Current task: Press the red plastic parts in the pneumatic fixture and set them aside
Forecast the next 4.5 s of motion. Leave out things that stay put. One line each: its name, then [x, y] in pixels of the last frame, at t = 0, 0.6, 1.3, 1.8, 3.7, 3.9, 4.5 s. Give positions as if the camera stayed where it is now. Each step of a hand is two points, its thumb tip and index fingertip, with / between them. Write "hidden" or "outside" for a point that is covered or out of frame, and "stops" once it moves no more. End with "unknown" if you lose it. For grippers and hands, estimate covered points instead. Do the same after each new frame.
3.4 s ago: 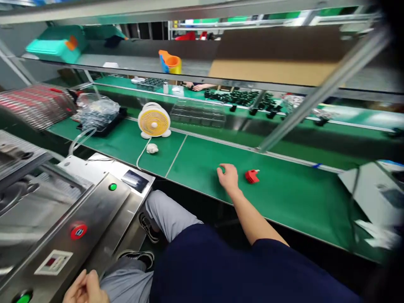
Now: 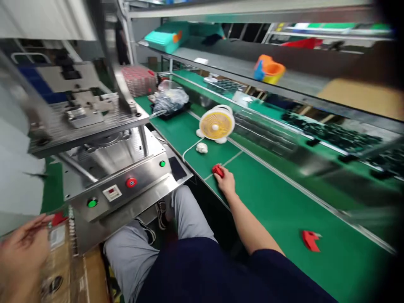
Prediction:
red plastic part: [218, 171] [220, 169] [178, 174] [131, 175] [78, 115] stops
right hand: [215, 172]/[217, 167] [216, 172]/[217, 167] [176, 183]/[180, 172] [155, 193]/[149, 179] [163, 165]/[165, 158] [164, 168]/[164, 160] [201, 177]/[199, 174]

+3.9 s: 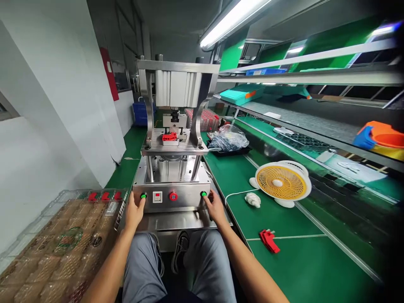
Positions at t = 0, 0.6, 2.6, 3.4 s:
red plastic part: hidden hidden [303, 245] [294, 241]
left hand: [143, 198]/[132, 192] [146, 241]/[145, 234] [149, 240]/[149, 248] [169, 160]/[170, 162]
right hand: [205, 196]/[207, 189] [243, 228]/[241, 225] [298, 250]/[301, 245] [290, 236]/[291, 240]

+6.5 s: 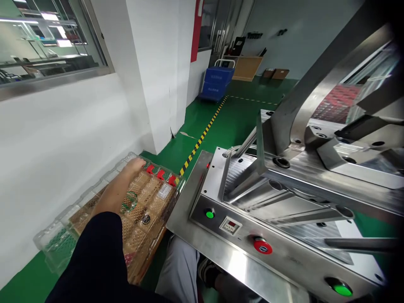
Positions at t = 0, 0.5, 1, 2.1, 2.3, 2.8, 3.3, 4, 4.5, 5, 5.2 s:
red plastic part: hidden hidden hidden outside outside [381, 139] [385, 150] stops
left hand: [142, 170]/[142, 169] [139, 161]/[142, 157] [227, 242]/[235, 239] outside outside [394, 148]/[357, 143] [288, 186]/[280, 163] [205, 206]/[194, 188] [183, 266]/[186, 250] [183, 265]/[187, 261] [184, 257]/[185, 249]

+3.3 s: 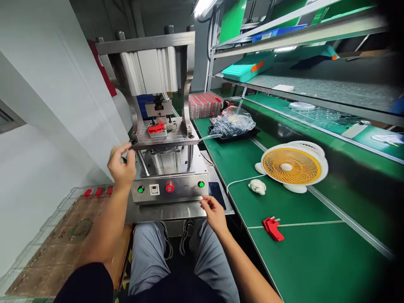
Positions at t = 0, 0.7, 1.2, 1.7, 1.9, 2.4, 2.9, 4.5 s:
red plastic part: [273, 228] [273, 228] [272, 229] [271, 230] [270, 224] [269, 214] [266, 209] [265, 211]
red plastic part: [156, 129] [156, 129] [156, 129] [156, 129] [156, 129] [156, 129] [156, 129] [133, 152]
left hand: [132, 151]/[131, 145] [141, 190]/[133, 184] [146, 242]/[146, 230] [148, 243]/[151, 240] [148, 237]/[149, 233] [149, 235]/[150, 233] [153, 212]/[157, 211] [134, 155]/[140, 146]
right hand: [202, 199]/[201, 197] [201, 184]/[206, 179] unknown

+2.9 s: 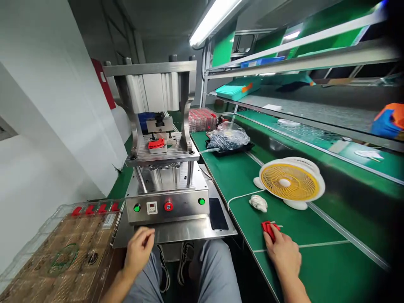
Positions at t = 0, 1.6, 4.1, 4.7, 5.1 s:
red plastic part: [157, 144] [132, 169] [61, 213] stops
red plastic part: hidden hidden [271, 232] [181, 229] [178, 228]
left hand: [150, 235]/[154, 234] [133, 173]/[139, 162] [96, 207]/[99, 203] [181, 242]/[183, 220] [178, 241]/[177, 219]
right hand: [267, 230]/[271, 227] [268, 230]/[270, 227] [252, 225]/[265, 226] [182, 245]/[183, 235] [183, 241]/[181, 232]

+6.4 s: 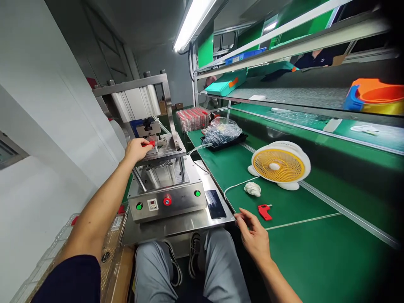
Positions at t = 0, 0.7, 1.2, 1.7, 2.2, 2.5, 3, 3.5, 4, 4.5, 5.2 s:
red plastic part: [151, 144] [153, 145] [153, 145] [153, 145] [151, 145] [151, 145] [150, 144] [150, 148] [137, 174] [102, 205] [120, 222]
left hand: [152, 146]/[149, 145] [140, 205]/[132, 199] [139, 205]/[130, 200] [137, 163]/[140, 164] [154, 150]/[152, 145] [155, 150]/[152, 146] [155, 149]/[151, 145] [153, 150]/[150, 151] [137, 178]/[141, 169] [101, 208]/[100, 196] [116, 225]/[122, 220]
right hand: [238, 216]/[238, 210] [201, 197]/[204, 189] [201, 197]/[205, 190] [245, 209]/[246, 206] [245, 211]/[244, 209] [245, 211]/[243, 210] [245, 211]/[242, 209] [245, 212]/[242, 210] [245, 213]/[244, 212] [247, 215]/[247, 214] [247, 214]/[249, 216]

